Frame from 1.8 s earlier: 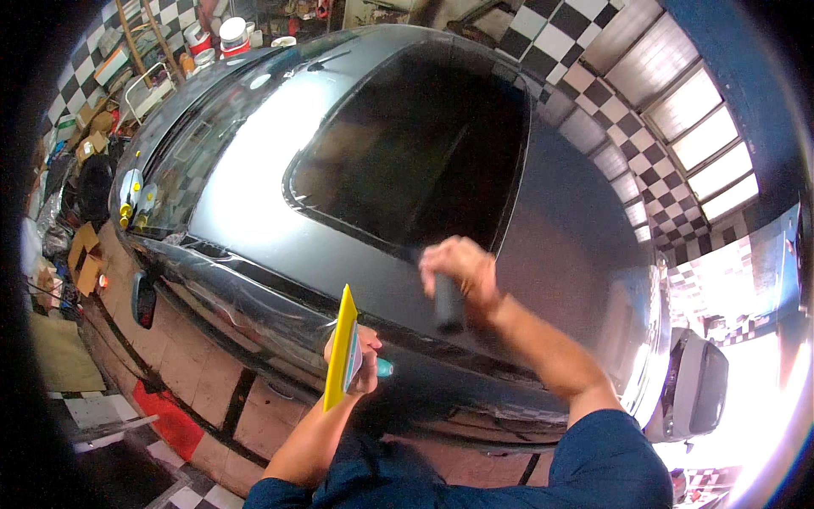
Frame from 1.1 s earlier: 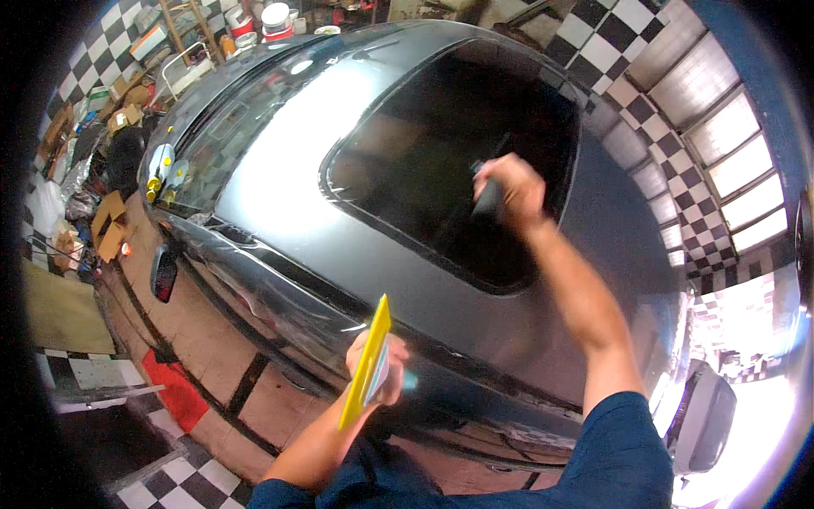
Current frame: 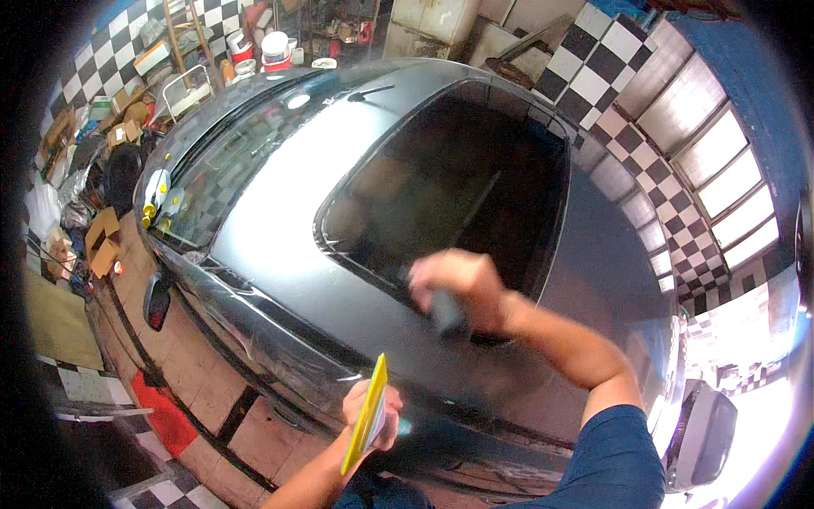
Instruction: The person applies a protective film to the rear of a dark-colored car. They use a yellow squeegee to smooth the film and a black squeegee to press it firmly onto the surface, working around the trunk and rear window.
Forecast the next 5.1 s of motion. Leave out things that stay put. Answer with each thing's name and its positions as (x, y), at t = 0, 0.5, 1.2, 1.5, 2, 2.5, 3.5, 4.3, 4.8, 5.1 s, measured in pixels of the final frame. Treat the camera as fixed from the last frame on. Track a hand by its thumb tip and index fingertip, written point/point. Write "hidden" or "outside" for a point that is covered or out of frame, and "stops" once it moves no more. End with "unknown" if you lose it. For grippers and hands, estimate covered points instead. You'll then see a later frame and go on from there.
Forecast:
yellow-bladed squeegee with teal handle: (371, 416) (362, 430) (375, 408) (388, 409) (384, 411) (389, 421) (387, 416) (382, 411) (386, 416) (386, 421)
black squeegee: (443, 305) (519, 124) (360, 262) (467, 150) (351, 274) (436, 140) (356, 199) (496, 290) (472, 248) (426, 220)
left hand: (395, 406)/(391, 412) (387, 435)/(390, 425) (395, 402)/(393, 410) (411, 410)/(403, 405) (409, 412)/(402, 406) (407, 401)/(401, 412) (404, 410)/(399, 411) (403, 410)/(398, 408) (407, 413)/(401, 407) (411, 412)/(402, 404)
right hand: (438, 276)/(432, 268) (509, 128)/(516, 118) (366, 238)/(360, 229) (463, 161)/(460, 145) (357, 253)/(352, 244) (434, 154)/(442, 136) (352, 219)/(360, 195) (482, 298)/(493, 275) (491, 243)/(493, 231) (436, 214)/(437, 202)

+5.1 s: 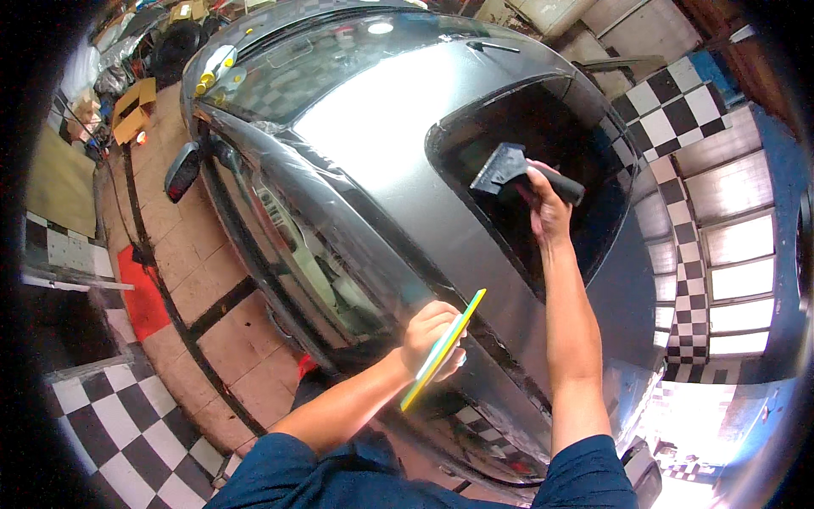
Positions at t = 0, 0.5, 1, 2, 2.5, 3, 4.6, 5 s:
yellow-bladed squeegee with teal handle: (440, 350) (440, 346) (449, 350) (454, 347) (463, 348) (458, 341) (529, 155) (429, 137)
black squeegee: (521, 174) (496, 135) (495, 161) (542, 177) (521, 141) (476, 126) (604, 355) (604, 355)
left hand: (470, 345)/(460, 336) (467, 343)/(460, 335) (460, 337)/(456, 343) (472, 342)/(461, 338) (470, 341)/(464, 336) (472, 339)/(465, 332) (286, 309)/(288, 318) (259, 406)/(259, 416)
right hand: (534, 173)/(535, 163) (498, 136)/(505, 129) (502, 160)/(510, 150) (551, 179)/(557, 165) (499, 137)/(508, 128) (451, 144)/(460, 142) (525, 134)/(539, 147) (439, 133)/(445, 131)

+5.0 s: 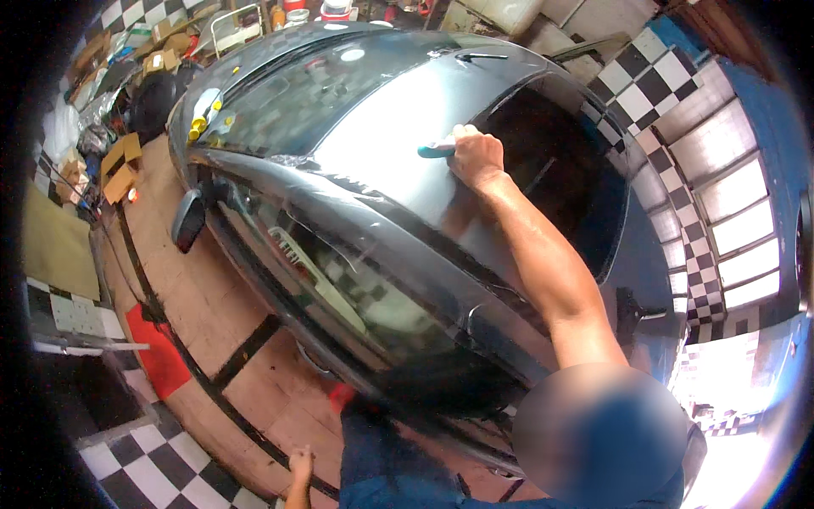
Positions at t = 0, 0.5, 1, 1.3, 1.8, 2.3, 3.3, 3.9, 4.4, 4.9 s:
yellow-bladed squeegee with teal handle: (445, 150) (485, 121) (504, 123) (364, 196) (389, 194) (389, 230) (497, 197) (437, 249) (481, 121) (402, 111)
left hand: (307, 446)/(309, 456) (346, 287)/(327, 273) (347, 287)/(328, 272) (334, 294)/(315, 281) (339, 293)/(320, 278) (341, 292)/(323, 277) (344, 288)/(326, 272) (341, 288)/(324, 275) (347, 291)/(326, 277) (348, 292)/(328, 280)
right hand: (454, 145)/(458, 142) (490, 123)/(493, 120) (507, 133)/(518, 134) (386, 181)/(383, 178) (396, 184)/(397, 183) (396, 220)/(395, 215) (497, 195)/(502, 194) (444, 232)/(452, 231) (481, 130)/(494, 131) (394, 115)/(407, 116)

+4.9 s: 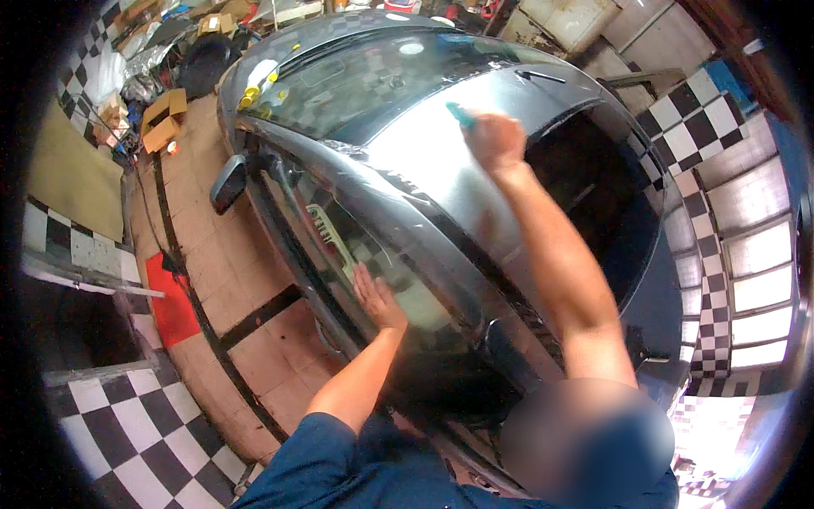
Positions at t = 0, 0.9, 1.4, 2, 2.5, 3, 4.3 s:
yellow-bladed squeegee with teal handle: (466, 120) (380, 162) (512, 142) (496, 178) (499, 157) (467, 138) (517, 350)
right hand: (458, 122)/(470, 126) (396, 163)/(399, 164) (517, 134)/(514, 128) (512, 174)/(513, 162) (496, 134)/(502, 136) (460, 115)/(468, 120) (495, 352)/(498, 338)

